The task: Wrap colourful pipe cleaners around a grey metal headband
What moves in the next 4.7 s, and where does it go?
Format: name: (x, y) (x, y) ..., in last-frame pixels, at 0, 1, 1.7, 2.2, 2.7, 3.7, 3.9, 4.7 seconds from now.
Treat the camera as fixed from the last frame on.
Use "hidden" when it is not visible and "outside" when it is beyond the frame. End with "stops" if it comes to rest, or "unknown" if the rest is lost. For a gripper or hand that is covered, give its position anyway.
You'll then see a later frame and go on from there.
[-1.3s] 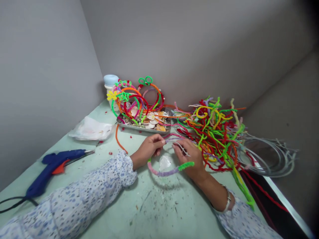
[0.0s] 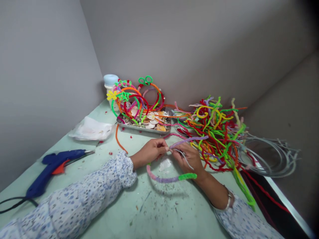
light purple pipe cleaner: (188, 140) (189, 150) (190, 152) (186, 156) (181, 170) hidden hidden hidden

